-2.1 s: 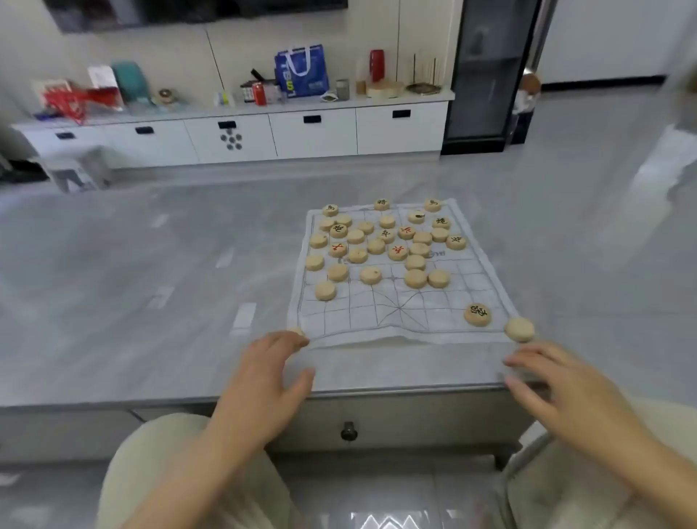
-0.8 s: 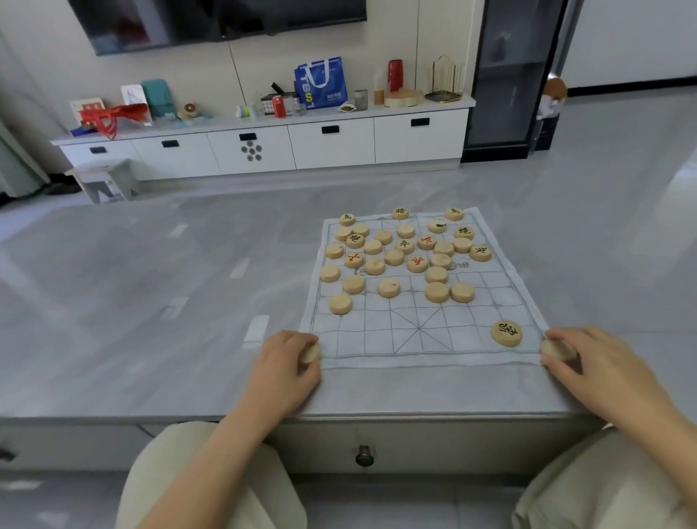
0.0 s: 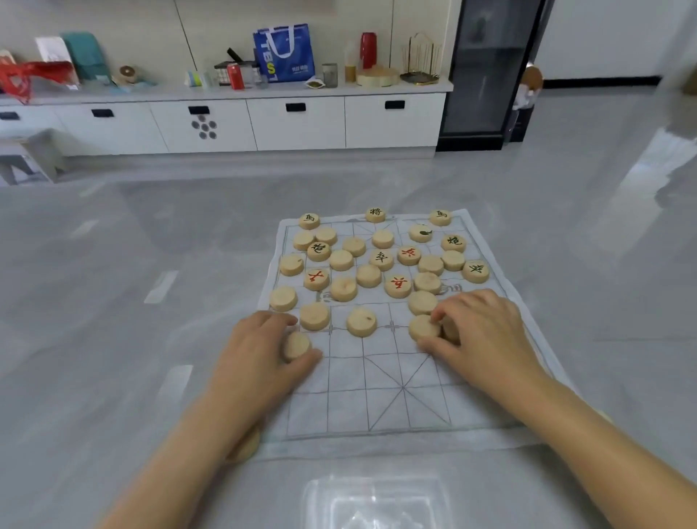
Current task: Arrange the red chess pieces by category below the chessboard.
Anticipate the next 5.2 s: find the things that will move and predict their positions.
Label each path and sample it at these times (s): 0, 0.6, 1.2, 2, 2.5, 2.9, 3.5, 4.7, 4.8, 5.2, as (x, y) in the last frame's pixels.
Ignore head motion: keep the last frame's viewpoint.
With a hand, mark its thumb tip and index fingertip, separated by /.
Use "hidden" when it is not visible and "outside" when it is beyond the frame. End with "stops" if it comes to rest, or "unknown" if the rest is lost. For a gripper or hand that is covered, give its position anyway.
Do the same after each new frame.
red chariot (車) wooden piece: (424, 328) (422, 312) (415, 323) (405, 329) (392, 337) (406, 331) (283, 393) (242, 437) stops
red chariot (車) wooden piece: (246, 445) (246, 445) (246, 445) (246, 445) (246, 445) (246, 445) (246, 445) (252, 373) (259, 368) (273, 374)
red cannon (炮) wooden piece: (296, 346) (299, 345) (297, 345) (289, 335) stops
left hand: (320, 342)/(300, 309) (339, 352)/(311, 311) (310, 342)/(307, 312) (280, 318)/(284, 310) (333, 345)/(326, 322) (327, 339)/(319, 323) (267, 378)/(257, 367) (246, 344)/(259, 367) (253, 337)/(268, 367) (271, 337)/(283, 367)
right hand: (413, 336)/(429, 318) (431, 299)/(414, 305) (404, 345)/(405, 315) (395, 348)/(395, 310) (389, 351)/(394, 314) (396, 340)/(406, 314) (277, 413)/(284, 379) (235, 407)/(246, 347) (246, 403)/(254, 341) (256, 407)/(269, 352)

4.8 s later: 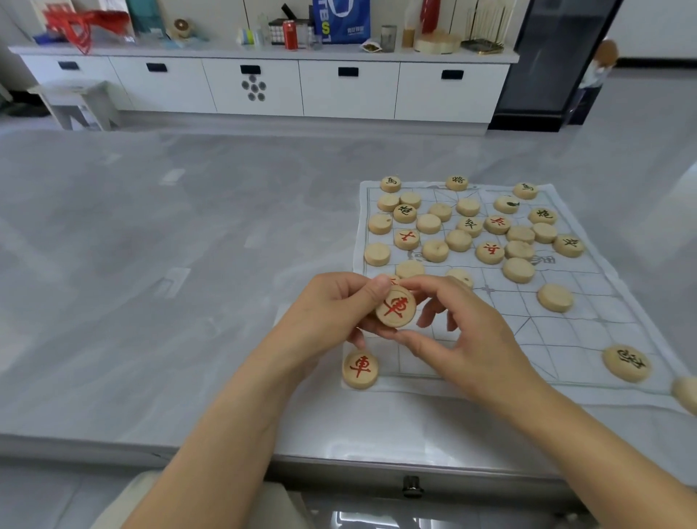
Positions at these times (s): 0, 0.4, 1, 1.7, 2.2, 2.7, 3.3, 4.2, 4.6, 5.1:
red chariot (車) wooden piece: (395, 307) (409, 313) (615, 311) outside (687, 381) (672, 379) (677, 382) (684, 386) stops
red soldier (兵) wooden piece: (686, 393) (686, 393) (687, 393) (687, 393) (642, 341) (637, 335) (627, 328) (516, 297) stops
black elephant (象) wooden piece: (518, 269) (518, 269) (518, 269) (518, 269) (518, 269) (518, 269) (518, 269) (518, 269) (516, 270) (538, 259)
left hand: (390, 278)/(401, 307) (405, 279)/(414, 309) (439, 295)/(443, 298) outside (688, 344)/(654, 327) (660, 336)/(649, 334) (607, 311)/(625, 319) (559, 437)/(533, 382) (543, 426)/(535, 399) (401, 306)/(379, 255)
right hand: (393, 334)/(391, 281) (398, 339)/(409, 292) (608, 332)/(614, 295) outside outside/(696, 361) (682, 394)/(668, 357) (636, 347)/(625, 308) (508, 298)/(507, 274) (497, 271)/(526, 260) (548, 253)/(527, 240)

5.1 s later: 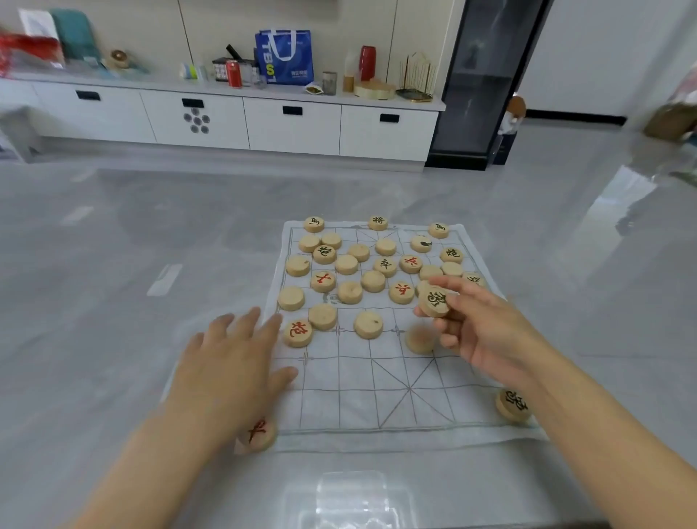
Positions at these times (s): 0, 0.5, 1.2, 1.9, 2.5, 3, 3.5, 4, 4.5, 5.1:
black elephant (象) wooden piece: (436, 301) (375, 340) (338, 345) stops
red horse (馬) wooden piece: (322, 316) (322, 316) (322, 316) (330, 306) (327, 316) (303, 432) (294, 447) (299, 422) (296, 424) (290, 427)
left hand: (304, 355)/(286, 302) (281, 371)/(270, 320) (282, 382)/(275, 315) (276, 397)/(274, 315) (272, 398)/(274, 316) (270, 401)/(272, 316) stops
right hand: (442, 295)/(424, 283) (360, 358)/(364, 328) (324, 318)/(323, 291) (333, 287)/(330, 287) (313, 317)/(336, 306) (297, 445)/(272, 405) (280, 451)/(284, 400) (284, 445)/(284, 402) (277, 463)/(294, 399) (306, 321)/(316, 308)

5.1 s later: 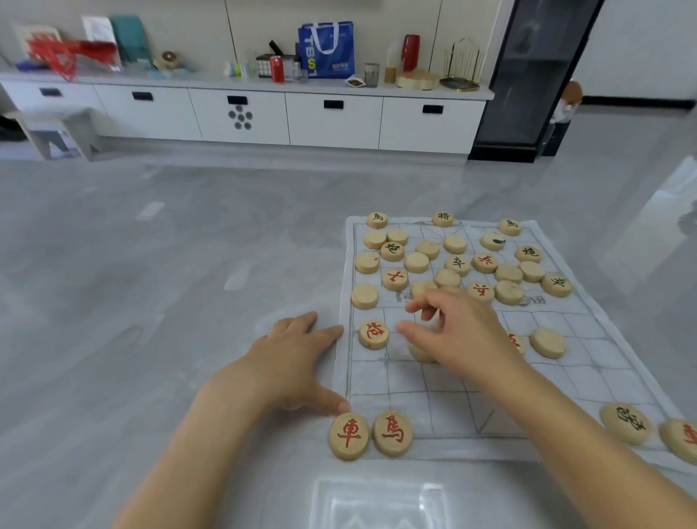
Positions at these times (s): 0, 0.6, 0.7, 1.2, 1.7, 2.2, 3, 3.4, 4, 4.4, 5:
red elephant (相) wooden piece: (365, 296) (366, 294) (367, 285) (408, 290) (446, 399) (443, 435) hidden hidden (434, 437) stops
red advisor (士) wooden piece: (394, 278) (394, 278) (394, 278) (394, 278) (394, 278) (394, 278) (394, 278) (394, 278) (394, 278) (394, 278) (423, 301)
left hand: (351, 404)/(345, 314) (351, 403)/(352, 317) (352, 404)/(352, 317) (351, 405)/(352, 318) (350, 404)/(351, 319) (350, 405)/(349, 320) (349, 404)/(350, 320) (348, 391)/(348, 319) (358, 371)/(346, 302) (361, 373)/(349, 305) (354, 380)/(350, 306)
right hand: (393, 322)/(400, 308) (357, 297)/(355, 274) (363, 282)/(359, 268) (421, 281)/(400, 270) (427, 429)/(440, 385) (437, 461)/(429, 416) (336, 450)/(345, 402) (336, 455)/(338, 404) (498, 499)/(467, 399) (425, 296)/(436, 280) (412, 311)/(418, 289)

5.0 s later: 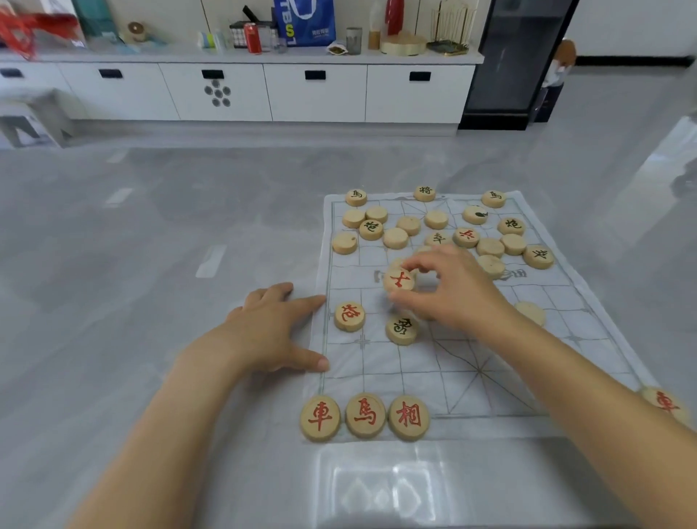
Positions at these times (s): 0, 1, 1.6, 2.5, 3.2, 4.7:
red advisor (士) wooden piece: (400, 280) (455, 414) stops
red horse (馬) wooden piece: (402, 270) (402, 270) (402, 270) (402, 270) (402, 270) (413, 259)
black soldier (卒) wooden piece: (426, 257) (426, 257) (428, 255) (448, 249) (451, 263) hidden
right hand: (387, 292)/(394, 268) (446, 439)/(433, 373) (419, 253)/(416, 235) (459, 237)/(427, 249) (433, 275)/(438, 246) (392, 272)/(401, 247)

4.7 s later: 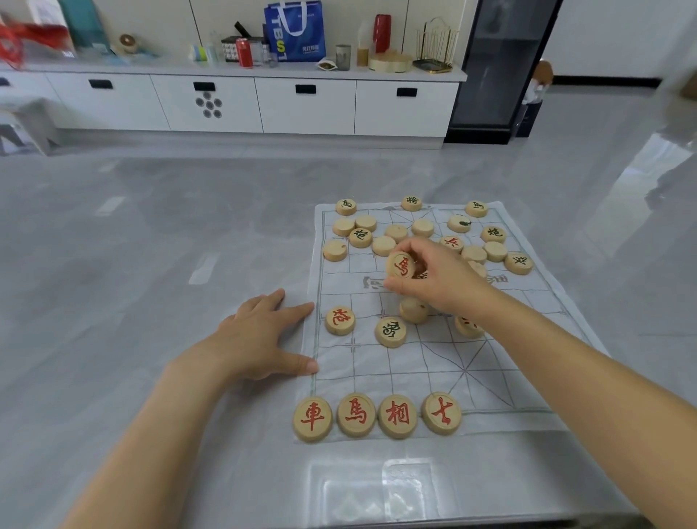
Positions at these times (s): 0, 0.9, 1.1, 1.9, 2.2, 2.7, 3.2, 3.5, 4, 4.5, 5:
red horse (馬) wooden piece: (401, 265) (612, 383) (594, 384) (600, 410) (602, 410) (596, 401) (602, 403) (603, 403) (604, 404) (602, 404) (611, 406)
left hand: (320, 364)/(314, 296) (320, 379)/(305, 306) (325, 371)/(305, 305) (316, 372)/(304, 308) (302, 368)/(294, 307) (324, 374)/(307, 305) (329, 364)/(304, 304) (325, 364)/(306, 304) (325, 359)/(311, 306) (328, 355)/(309, 305) (327, 351)/(312, 306)
right hand: (381, 277)/(389, 254) (595, 405)/(601, 370) (577, 397)/(582, 365) (591, 441)/(574, 386) (601, 438)/(573, 370) (595, 421)/(575, 377) (619, 437)/(585, 383) (624, 430)/(585, 377) (632, 428)/(589, 382) (622, 439)/(588, 382) (635, 439)/(584, 375)

